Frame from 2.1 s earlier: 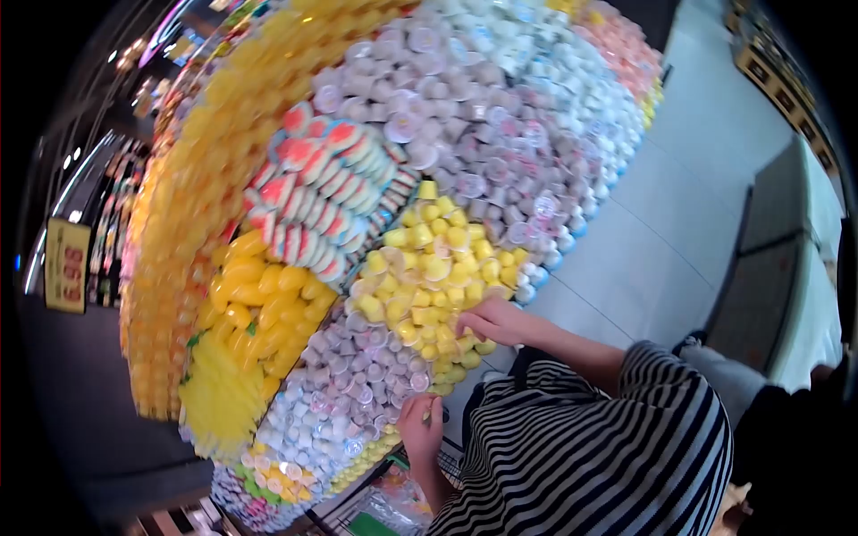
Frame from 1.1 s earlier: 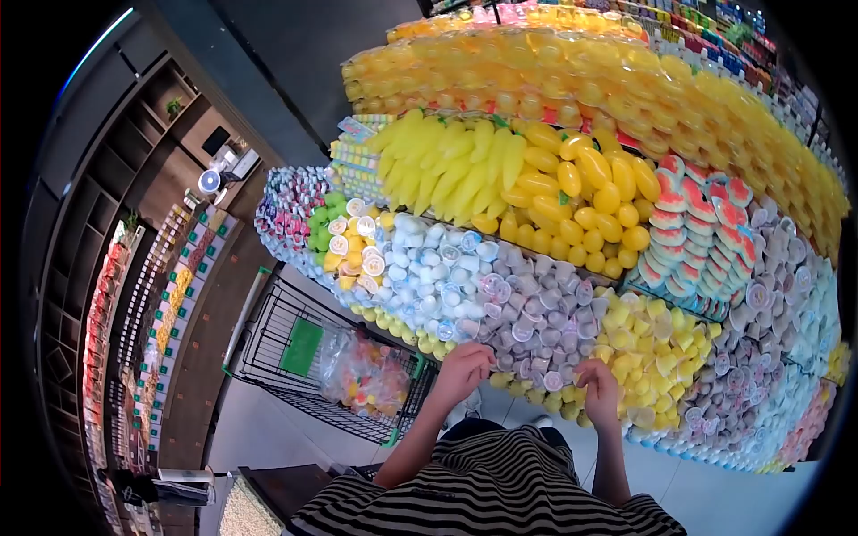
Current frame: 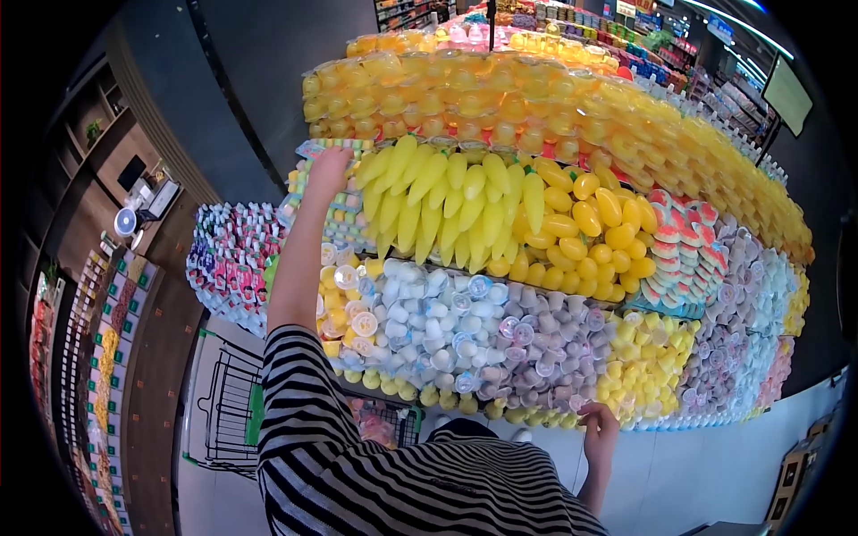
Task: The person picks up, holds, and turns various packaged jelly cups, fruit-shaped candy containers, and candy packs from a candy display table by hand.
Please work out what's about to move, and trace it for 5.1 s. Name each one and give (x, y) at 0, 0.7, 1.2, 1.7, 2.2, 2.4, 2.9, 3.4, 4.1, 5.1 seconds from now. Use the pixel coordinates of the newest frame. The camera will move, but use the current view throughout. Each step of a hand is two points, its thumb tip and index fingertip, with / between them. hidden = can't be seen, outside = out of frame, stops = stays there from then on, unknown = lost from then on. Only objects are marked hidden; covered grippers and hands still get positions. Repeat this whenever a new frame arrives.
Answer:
strip pack of pastel mini jelly cups: (337, 146) (335, 192) (551, 400) (600, 381) (625, 380) (626, 385) (638, 414) (628, 427) (592, 408) (598, 402)
left hand: (338, 168)/(351, 156) (331, 219)/(300, 205) (518, 419)/(510, 394) (568, 405)/(557, 383) (596, 411)/(597, 405) (584, 408)/(586, 399) (614, 412)/(611, 396) (619, 416)/(615, 398) (553, 379)/(546, 378) (489, 251)/(493, 226)
right hand: (593, 415)/(584, 412) (552, 404)/(543, 393) (604, 386)/(603, 364) (635, 391)/(612, 381) (644, 409)/(632, 391) (655, 394)/(642, 385) (648, 397)/(646, 393) (621, 418)/(621, 406) (587, 418)/(635, 360) (576, 416)/(610, 367)

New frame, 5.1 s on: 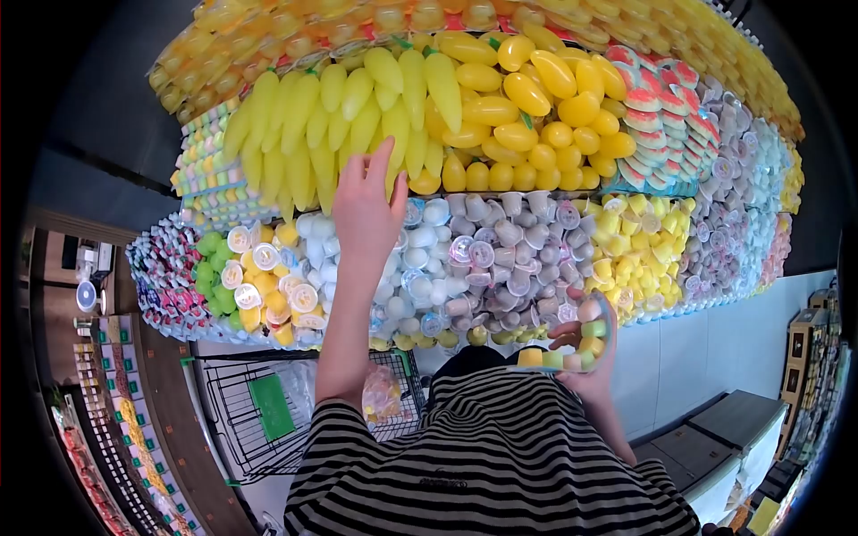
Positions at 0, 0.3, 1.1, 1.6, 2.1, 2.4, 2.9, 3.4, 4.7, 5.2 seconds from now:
strip pack of pastel mini jelly cups: (587, 356) (577, 348) (594, 332) (616, 328) (635, 333) (655, 334) (650, 314) (639, 319) (512, 366) (406, 358)
left hand: (398, 176)/(391, 144) (400, 171)/(401, 145) (439, 258)/(452, 263) (573, 364)/(579, 336) (618, 387)/(595, 295) (634, 385)/(632, 305) (632, 365)/(622, 324) (620, 363)/(612, 329) (489, 374)/(499, 358) (345, 369)/(350, 355)
right hand: (562, 376)/(599, 289) (550, 362)/(587, 283) (576, 345)/(595, 263) (610, 354)/(612, 272) (636, 376)/(627, 290) (654, 381)/(654, 306) (665, 372)/(675, 297) (654, 367)/(670, 305) (530, 394)/(519, 349) (446, 369)/(441, 352)

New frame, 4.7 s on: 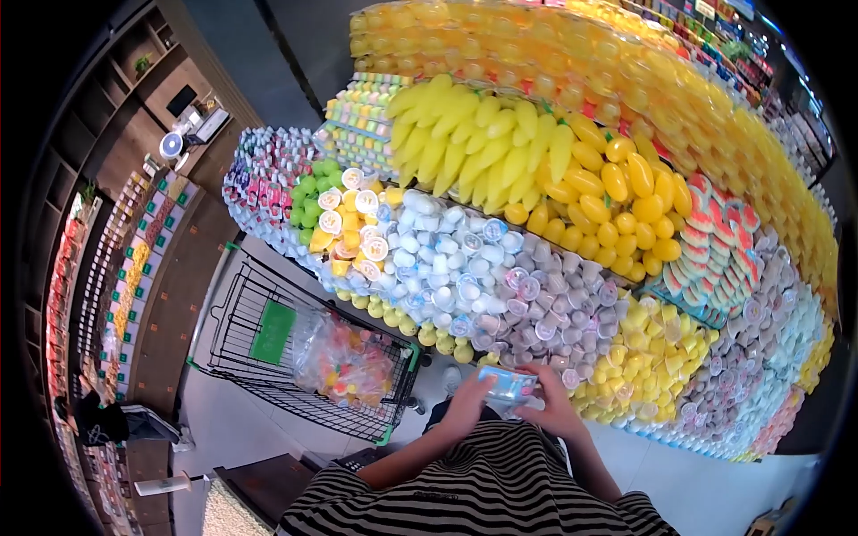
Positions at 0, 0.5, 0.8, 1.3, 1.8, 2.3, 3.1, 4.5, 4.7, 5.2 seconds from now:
strip pack of pastel mini jelly cups: (508, 385) (433, 327) (426, 335) (430, 285) (363, 66) (381, 86) (392, 75) hidden hidden hidden
left hand: (488, 378)/(501, 373) (385, 302)/(395, 296) (391, 328)/(397, 320) (397, 289)/(406, 273) (352, 80)/(350, 67) (359, 89)/(372, 75) (470, 370)/(462, 367) (611, 423)/(600, 419) (597, 419)/(580, 425) (455, 415)/(443, 401)
right hand: (513, 407)/(524, 367) (460, 349)/(465, 333) (448, 341)/(441, 323) (443, 320)/(454, 282) (490, 355)/(511, 331) (501, 365)/(520, 346) (515, 363)/(506, 368) (649, 398)/(646, 395) (641, 401)/(641, 400) (615, 410)/(613, 414)

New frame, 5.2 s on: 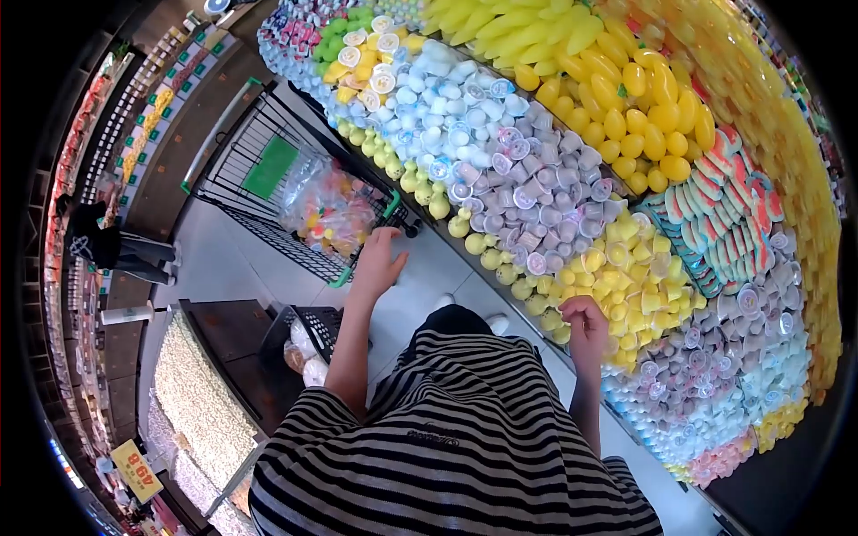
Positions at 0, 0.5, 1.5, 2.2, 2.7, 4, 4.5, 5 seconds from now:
small purple jelly cup: hidden hidden (712, 410) (717, 411) (667, 415) (713, 400) hidden hidden
left hand: (405, 254)/(397, 234) (408, 276)/(403, 264) (536, 354)/(537, 343) (661, 421)/(673, 416) (656, 422)/(672, 408) (635, 418)/(639, 415) (632, 438)/(628, 432) (665, 438)/(669, 436)
right hand: (572, 311)/(568, 313) (525, 355)/(519, 350) (707, 410)/(720, 403) (718, 414)/(717, 417) (665, 425)/(671, 412) (705, 400)/(718, 393) (690, 441)/(684, 439) (736, 447)/(740, 443)

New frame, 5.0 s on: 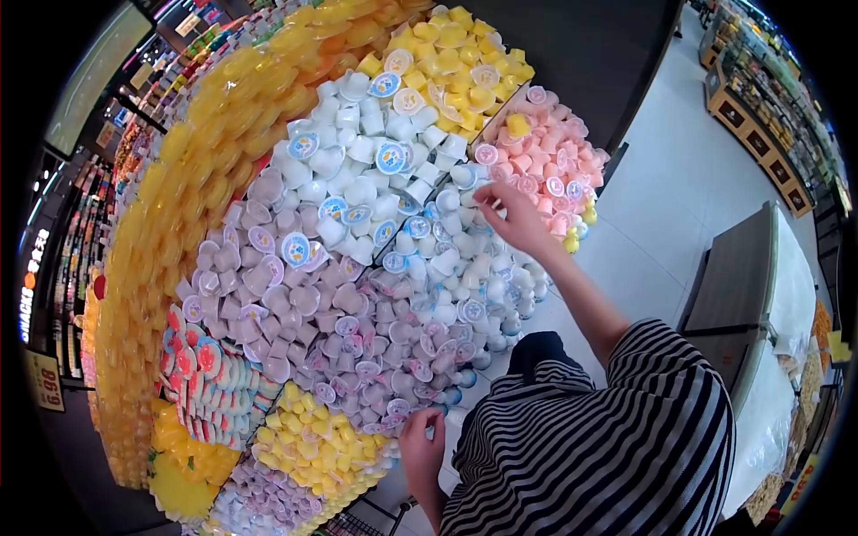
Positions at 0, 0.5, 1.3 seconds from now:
yellow jelly cup: (505, 88) (488, 76) (494, 368)
left hand: (439, 417)/(435, 414) (485, 394)/(479, 391) (511, 378)/(471, 355)
right hand: (485, 207)/(479, 199) (480, 100)/(478, 85) (495, 345)/(493, 355)

